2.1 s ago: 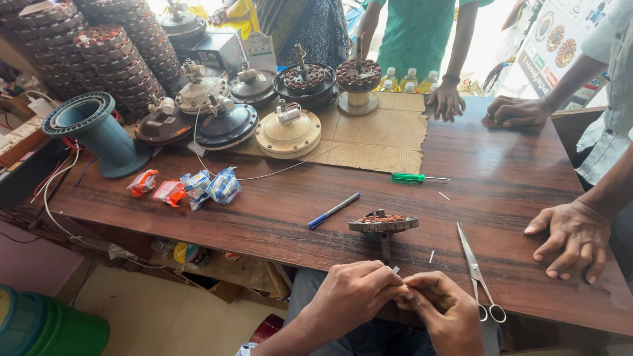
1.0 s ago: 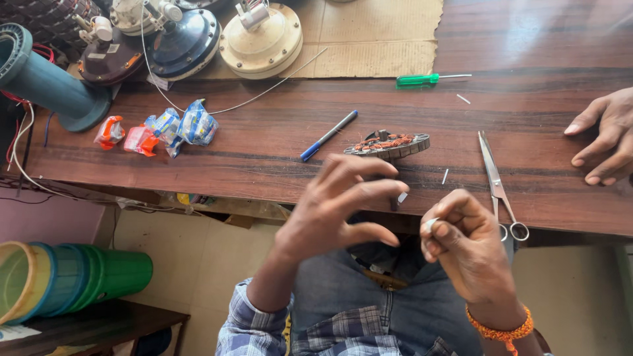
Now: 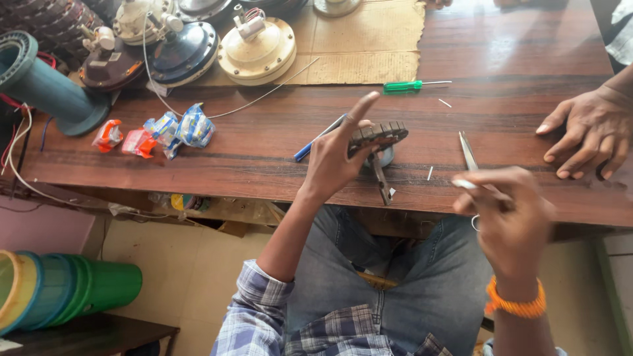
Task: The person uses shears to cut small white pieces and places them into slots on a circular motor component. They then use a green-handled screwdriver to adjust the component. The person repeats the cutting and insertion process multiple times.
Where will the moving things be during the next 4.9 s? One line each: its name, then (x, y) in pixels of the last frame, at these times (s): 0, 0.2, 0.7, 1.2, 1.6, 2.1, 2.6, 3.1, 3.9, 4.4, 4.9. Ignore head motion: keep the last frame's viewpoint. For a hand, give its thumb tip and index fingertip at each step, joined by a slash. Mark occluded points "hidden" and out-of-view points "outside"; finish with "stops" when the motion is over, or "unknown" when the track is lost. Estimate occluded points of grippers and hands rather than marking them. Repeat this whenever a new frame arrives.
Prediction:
circular motor stator with shaft: (377, 138) (373, 140) (406, 155) (415, 143) (411, 143) (411, 144) (397, 141) (392, 144) (400, 141) (392, 138) (387, 136)
green-handled screwdriver: (414, 86) (414, 86) (418, 79) (515, 102) (451, 115) (455, 119) (473, 120) (459, 122) (445, 151) (493, 121) (473, 129)
small white insulation piece: (463, 184) (426, 159) (424, 157) stops
left hand: (377, 148)/(371, 94) (374, 151)/(364, 97) (407, 159)/(425, 122) (426, 152)/(416, 87) (418, 152)/(424, 114) (420, 149)/(418, 121) (403, 143)/(398, 120) (396, 150)/(392, 125) (402, 150)/(396, 127) (393, 147)/(390, 122) (387, 147)/(383, 119)
right hand: (473, 178)/(476, 178) (438, 155)/(436, 149) (427, 78)/(411, 63) (511, 109)/(515, 97) (448, 123)/(455, 102) (444, 124)/(454, 117) (465, 120)/(470, 111) (443, 124)/(451, 113) (424, 146)/(434, 139) (482, 125)/(489, 122) (437, 161)/(429, 153)

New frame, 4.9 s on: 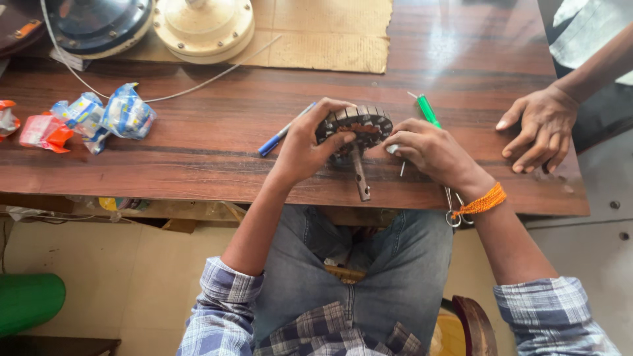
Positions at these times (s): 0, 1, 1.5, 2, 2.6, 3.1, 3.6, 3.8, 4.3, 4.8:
circular motor stator with shaft: (354, 127) (370, 127) (360, 134) (346, 134) (336, 149) (330, 151) (361, 156) (362, 151) (345, 138) (333, 142)
green-handled screwdriver: (432, 120) (457, 84) (462, 27) stops
small white insulation piece: (393, 149) (430, 124) (397, 154) (389, 147) (390, 152) (391, 152) (401, 152) (403, 153) (393, 156) (387, 156)
steel shears: (449, 196) (449, 104) (454, 134) stops
left hand: (352, 137)/(349, 108) (367, 140)/(370, 110) (359, 141)/(359, 113) (343, 144)/(342, 97) (330, 155)/(332, 115) (325, 160)/(326, 135) (353, 166)/(358, 145) (357, 159)/(357, 136) (343, 147)/(339, 124) (333, 150)/(328, 127)
right hand: (398, 150)/(390, 143) (432, 122)/(432, 120) (400, 153)/(404, 152) (384, 143)/(385, 140) (381, 148)/(380, 145) (379, 153)/(377, 150) (405, 155)/(403, 152) (408, 157)/(406, 154) (392, 158)/(390, 153) (380, 157)/(380, 152)

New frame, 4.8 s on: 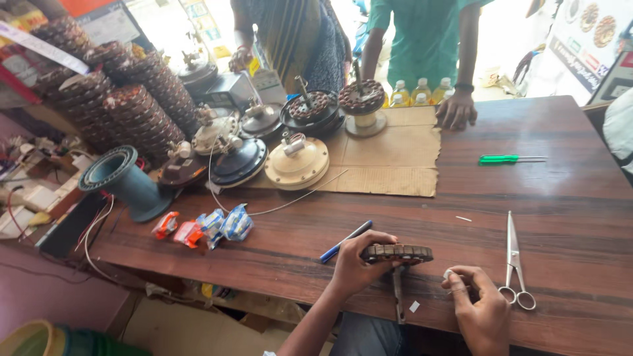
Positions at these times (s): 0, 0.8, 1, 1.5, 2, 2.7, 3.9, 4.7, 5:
circular motor stator with shaft: (398, 255) (413, 259) (412, 257) (409, 255) (410, 251) (410, 252) (412, 247) (417, 252) (421, 255)
small white insulation piece: (448, 274) (468, 280) (468, 280) (463, 278) (467, 275) hidden (455, 261) (463, 271) (462, 271)
left hand: (397, 263)/(392, 241) (414, 268)/(408, 244) (413, 265)/(406, 242) (409, 264)/(402, 240) (412, 261)/(404, 238) (410, 260)/(403, 238) (413, 255)/(405, 235) (418, 261)/(410, 239) (420, 263)/(414, 240)
right hand: (453, 275)/(453, 269) (473, 280)/(472, 276) (473, 281)/(472, 276) (468, 280)/(467, 274) (476, 278)/(473, 274) (540, 293)/(534, 287) (461, 262)/(459, 258) (469, 268)/(465, 267) (462, 276)/(463, 265)

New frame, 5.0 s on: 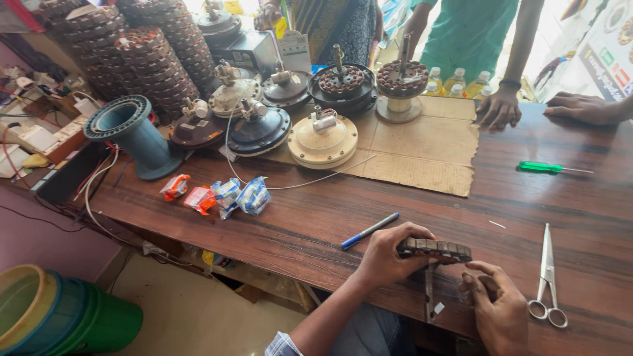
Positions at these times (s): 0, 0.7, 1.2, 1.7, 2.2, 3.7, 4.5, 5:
small white insulation piece: (467, 271) (464, 272) (473, 265) (470, 267) (465, 267) (494, 268) hidden hidden
right hand: (468, 276)/(469, 265) (471, 275)/(469, 267) (480, 268)/(478, 265) (475, 269)/(474, 265) (470, 269)/(469, 263) (501, 267)/(496, 264) (478, 269)/(474, 269) (484, 268)/(480, 269)

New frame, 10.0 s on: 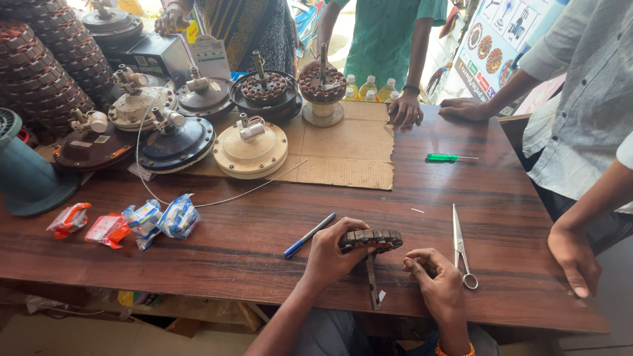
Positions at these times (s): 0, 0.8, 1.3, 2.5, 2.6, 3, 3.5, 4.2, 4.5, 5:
circular motor stator with shaft: (371, 240) (366, 241) (352, 243) (370, 243) (367, 245) (365, 246) (362, 242) (359, 246) (362, 245) (367, 242)
left hand: (373, 249)/(366, 227) (366, 246)/(360, 226) (354, 250)/(347, 229) (371, 251)/(363, 230) (369, 253)/(361, 232) (366, 253)/(360, 233) (362, 249)/(355, 229) (361, 255)/(353, 234) (363, 254)/(356, 232) (368, 251)/(360, 229)
right hand: (408, 261)/(408, 256) (406, 259)/(405, 253) (393, 263)/(391, 259) (410, 266)/(410, 261) (408, 266)/(408, 261) (408, 263)/(407, 259) (404, 259)/(403, 255) (404, 267)/(403, 263) (405, 265)/(404, 259) (409, 259)/(408, 254)

